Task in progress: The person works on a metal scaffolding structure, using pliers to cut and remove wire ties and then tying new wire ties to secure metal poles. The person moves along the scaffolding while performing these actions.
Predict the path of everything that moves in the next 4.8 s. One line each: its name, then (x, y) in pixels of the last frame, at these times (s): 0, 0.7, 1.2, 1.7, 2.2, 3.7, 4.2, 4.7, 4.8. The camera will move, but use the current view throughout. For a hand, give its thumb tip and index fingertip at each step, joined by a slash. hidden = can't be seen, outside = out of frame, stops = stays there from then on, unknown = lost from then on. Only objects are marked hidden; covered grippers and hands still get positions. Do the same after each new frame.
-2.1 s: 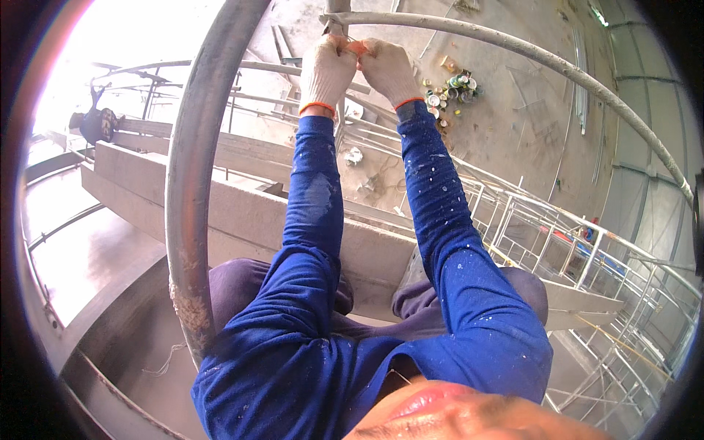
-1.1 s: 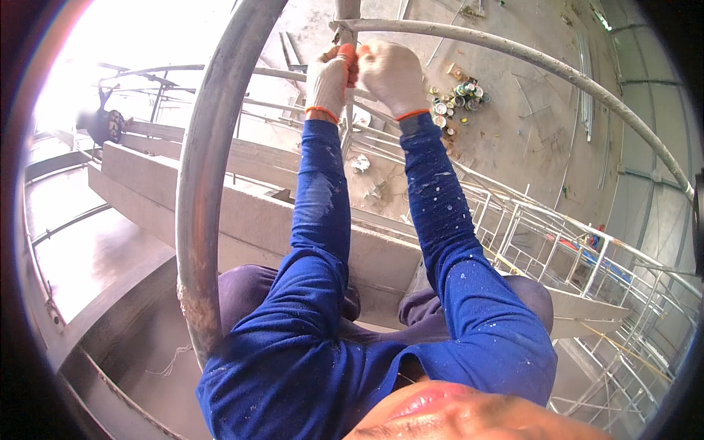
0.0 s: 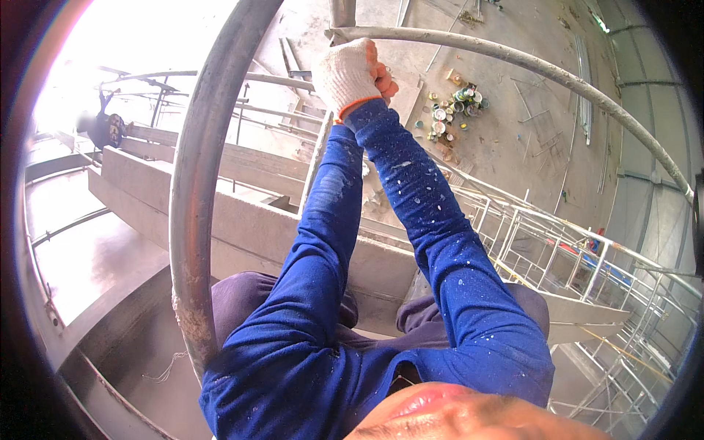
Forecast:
long metal scaffold cross brace: (550, 70) (550, 70) (550, 70) (550, 70) (550, 70) (550, 74) (561, 82) (592, 110) (579, 91)
left hand: (341, 65)/(364, 61) (341, 61)/(349, 74) (346, 79)/(356, 71) (314, 65)/(341, 72) (344, 67)/(340, 74) (310, 39)/(341, 58) (333, 40)/(343, 55) (308, 46)/(314, 39) (297, 58)/(305, 45)
right hand: (330, 78)/(338, 77) (350, 63)/(354, 71) (321, 80)/(330, 83) (345, 67)/(350, 68) (349, 62)/(350, 64) (399, 45)/(429, 44) (405, 47)/(430, 42) (394, 65)/(405, 65) (381, 64)/(388, 61)

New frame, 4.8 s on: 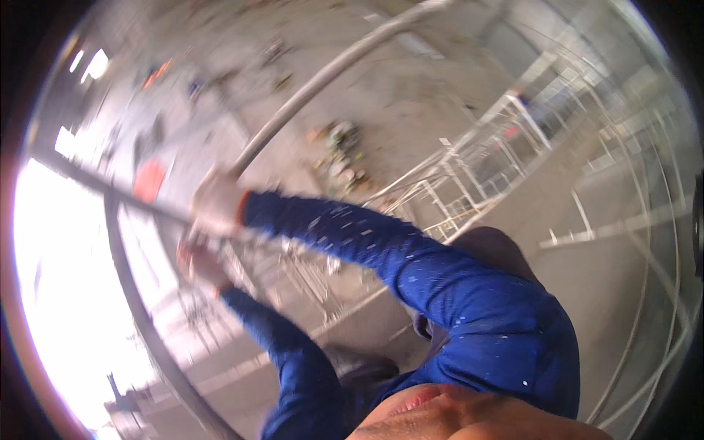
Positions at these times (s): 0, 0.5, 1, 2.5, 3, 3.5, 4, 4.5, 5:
long metal scaffold cross brace: (319, 82) (407, 27) (424, 65) hidden hidden hidden hidden hidden hidden
left hand: (185, 254)/(182, 241) (169, 252)/(170, 241) (237, 181)/(254, 202) unknown
right hand: (211, 224)/(214, 217) (306, 122)/(290, 89) unknown

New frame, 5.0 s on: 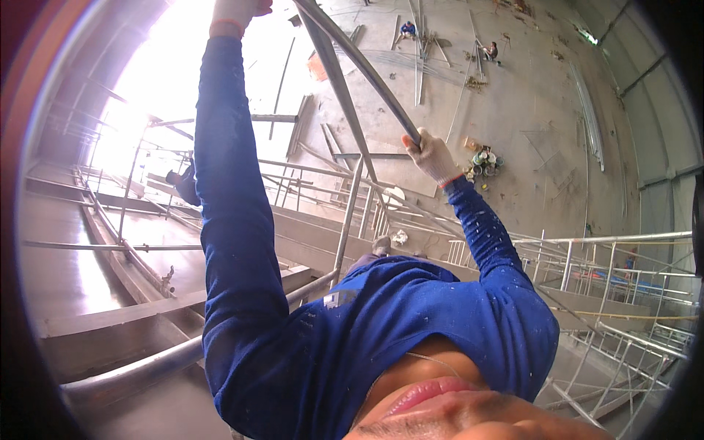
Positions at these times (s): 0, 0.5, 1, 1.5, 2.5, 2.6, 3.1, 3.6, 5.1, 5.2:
long metal scaffold cross brace: (412, 132) (441, 155) (524, 183) (569, 204) (586, 261) (583, 274) (570, 318) (572, 335) (523, 184) (500, 164)
left hand: outside outside/(375, 10) (341, 134)/(340, 134) (365, 194)/(366, 202) (413, 224)/(417, 234) (423, 234)/(428, 244) (478, 251)/(485, 265) (496, 248)/(519, 266) (426, 167)/(441, 174) (407, 194)/(418, 203)
right hand: (403, 139)/(417, 141) (425, 163)/(435, 169) (501, 176)/(498, 186) (620, 175)/(608, 195) unknown

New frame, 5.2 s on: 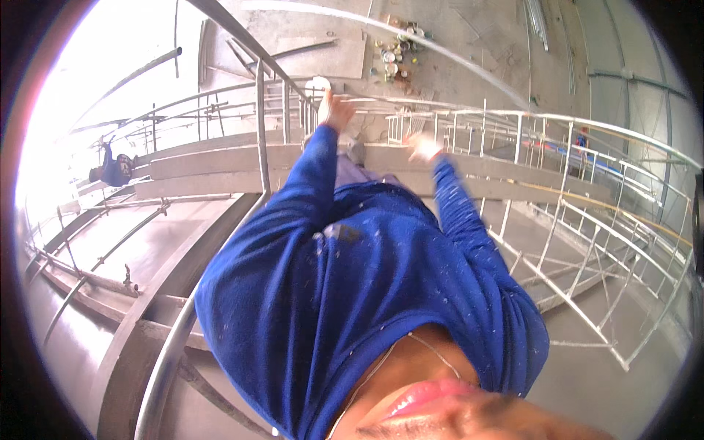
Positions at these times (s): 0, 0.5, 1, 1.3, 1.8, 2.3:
left hand: (316, 95)/(331, 101) (272, 150)/(277, 157) (304, 144)/(305, 151) (277, 169)/(279, 176) (177, 320)/(169, 344) (149, 328)/(160, 353)
right hand: (401, 150)/(402, 146) (410, 137)/(410, 142) (394, 149)/(392, 153) (393, 149)/(391, 154) (360, 135)/(361, 140) (316, 139)/(318, 141)

